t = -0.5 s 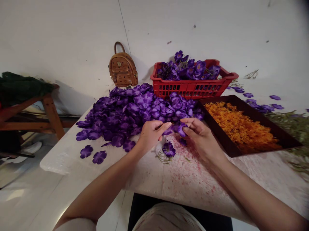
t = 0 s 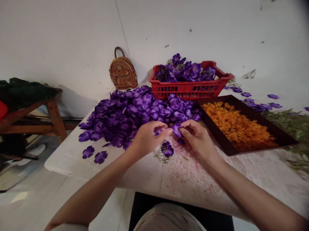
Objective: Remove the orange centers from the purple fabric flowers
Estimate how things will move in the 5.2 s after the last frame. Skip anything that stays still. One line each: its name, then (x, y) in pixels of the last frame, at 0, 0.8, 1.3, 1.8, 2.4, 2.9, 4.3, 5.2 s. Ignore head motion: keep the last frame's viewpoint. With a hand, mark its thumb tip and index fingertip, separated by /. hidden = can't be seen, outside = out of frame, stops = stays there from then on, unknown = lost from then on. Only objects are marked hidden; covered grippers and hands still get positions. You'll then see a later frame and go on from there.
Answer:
purple fabric flower head: (177, 131) (180, 143) (180, 131) (179, 128) (185, 124) (178, 130) (180, 128) (184, 128)
purple fabric petal layer: (158, 131) (163, 129) hidden hidden (175, 127) (177, 131) hidden hidden
left hand: (170, 130)/(167, 130) (164, 124)/(168, 126) (180, 131)/(180, 133) (180, 127)/(176, 132) (174, 128)/(175, 123) (176, 128)/(173, 130) (181, 128)/(177, 132) (179, 129)/(177, 130)
right hand: (180, 128)/(181, 129) (182, 141)/(181, 143) (180, 129)/(184, 132) (175, 134)/(179, 131) (185, 125)/(188, 129) (181, 129)/(185, 133) (174, 135)/(180, 131) (181, 130)/(182, 131)

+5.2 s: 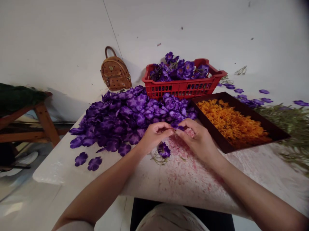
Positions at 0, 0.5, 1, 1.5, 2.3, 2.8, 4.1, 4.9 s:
green sprig with purple flowers: (162, 152) (163, 146) (173, 128) (171, 130) (172, 133) (175, 138) (173, 140) (172, 155)
purple fabric flower head: (179, 128) (183, 124) (184, 126) (185, 122) (178, 126) (180, 126) (177, 131) hidden
left hand: (175, 130)/(172, 131) (161, 147)/(160, 150) (174, 130)/(170, 127) (167, 128)/(171, 128) (169, 126)/(169, 129) (174, 130)/(174, 132) (172, 133)/(174, 135) (179, 147)/(167, 152)
right hand: (177, 131)/(178, 132) (181, 125)/(185, 131) (185, 125)/(190, 128) (185, 122)/(190, 129) (179, 128)/(182, 133) (179, 126)/(183, 133) (174, 131)/(183, 136) (175, 131)/(171, 126)

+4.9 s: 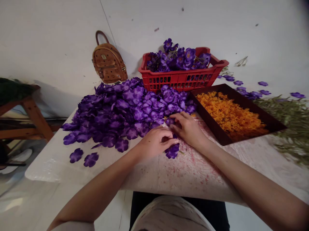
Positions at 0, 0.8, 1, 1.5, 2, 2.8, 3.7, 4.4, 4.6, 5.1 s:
green sprig with purple flowers: (171, 149) (159, 137) (160, 137) (160, 138) (158, 141) (157, 139) (163, 144) stops
small light purple fabric flower: hidden (169, 119) (168, 122) (170, 122) (165, 124) (163, 122) hidden hidden hidden (171, 128)
left hand: (178, 140)/(166, 145) (168, 124)/(166, 119) (167, 122)/(167, 122) (167, 118)/(165, 126) (167, 123)/(164, 127) (162, 122)/(159, 121) (174, 126)/(175, 128) (176, 127)/(177, 127) (176, 126)/(176, 128) (173, 124)/(174, 125)
right hand: (173, 124)/(170, 120) (174, 121)/(174, 123) (171, 124)/(173, 125) (174, 122)/(176, 123) (189, 118)/(184, 112) (180, 129)/(180, 130) (176, 125)/(177, 128) (177, 124)/(179, 125) (176, 123)/(178, 126) (178, 125)/(177, 131)

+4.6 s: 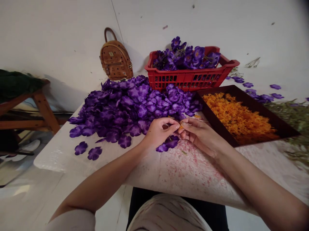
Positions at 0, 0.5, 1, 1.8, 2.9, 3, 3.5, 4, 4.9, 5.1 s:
green sprig with purple flowers: (168, 142) (166, 142) (169, 140) (167, 142) (168, 145) (168, 145) (167, 145) (156, 154) (120, 156) (121, 155)
small light purple fabric flower: hidden (175, 128) (176, 125) (179, 125) (179, 125) (179, 126) (178, 126) (183, 125) (177, 121) (179, 120)
left hand: (180, 125)/(180, 127) (177, 123)/(179, 125) (176, 125)/(176, 120) (177, 121)/(178, 125) (184, 125)/(175, 131) (183, 126)/(174, 132) (181, 127)/(174, 132) (168, 133)/(167, 138) (123, 141)/(120, 141) (126, 142)/(120, 141)
right hand: (180, 123)/(182, 125) (183, 124)/(181, 130) (180, 124)/(184, 130) (180, 124)/(184, 130) (176, 131)/(178, 128) (175, 132)/(178, 128) (176, 131)/(179, 129) (180, 127)/(183, 131) (176, 125)/(183, 132) (175, 126)/(183, 133)

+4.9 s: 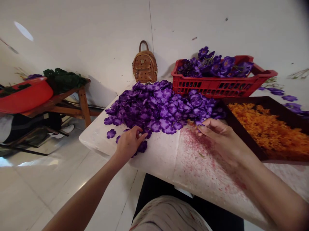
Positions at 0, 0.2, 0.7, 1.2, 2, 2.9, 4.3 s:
green sprig with purple flowers: (141, 146) (142, 146) (168, 142) (186, 139) (189, 138) (188, 140) (195, 122)
small light purple fabric flower: (200, 122) (201, 122) (198, 122) (205, 121) (203, 126) (205, 123) (218, 117)
large purple fabric petal layer: (147, 133) (148, 133) (185, 125) (202, 123) (204, 126) (207, 123) (219, 118)
left hand: (145, 134)/(143, 134) (147, 135)/(142, 134) (181, 125)/(179, 129) (200, 124)/(197, 126) (199, 124)/(198, 127) (201, 122)/(197, 126) (187, 118)/(190, 119)
right hand: (198, 125)/(204, 133) (197, 126)/(204, 135) (197, 125)/(202, 131) (206, 121)/(209, 126) (205, 121)/(208, 129) (203, 124)/(206, 127) (215, 116)/(219, 119)

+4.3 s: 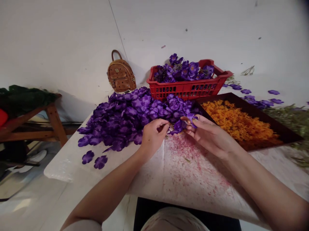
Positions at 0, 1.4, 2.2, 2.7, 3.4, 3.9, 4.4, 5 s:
green sprig with purple flowers: (176, 128) (176, 132) (175, 126) (175, 132) (173, 133) (167, 133) (171, 138) (170, 139)
small light purple fabric flower: (193, 121) (190, 125) (194, 122) (179, 129) (183, 125) (184, 124) (183, 124) (181, 130)
large purple fabric petal layer: (193, 122) (190, 126) (194, 123) (179, 130) (183, 126) (184, 126) (183, 125) (181, 131)
left hand: (168, 125)/(170, 125) (171, 125)/(171, 123) (172, 126)/(172, 124) (173, 128)/(176, 125) (173, 130)/(176, 130) (170, 121)/(170, 125) (178, 129)/(180, 130) (176, 130)/(180, 133)
right hand: (190, 120)/(195, 123) (187, 124)/(192, 123) (193, 119)/(200, 124) (180, 132)/(181, 136) (184, 127)/(187, 131) (182, 126)/(187, 133) (182, 126)/(185, 132) (181, 129)/(188, 135)

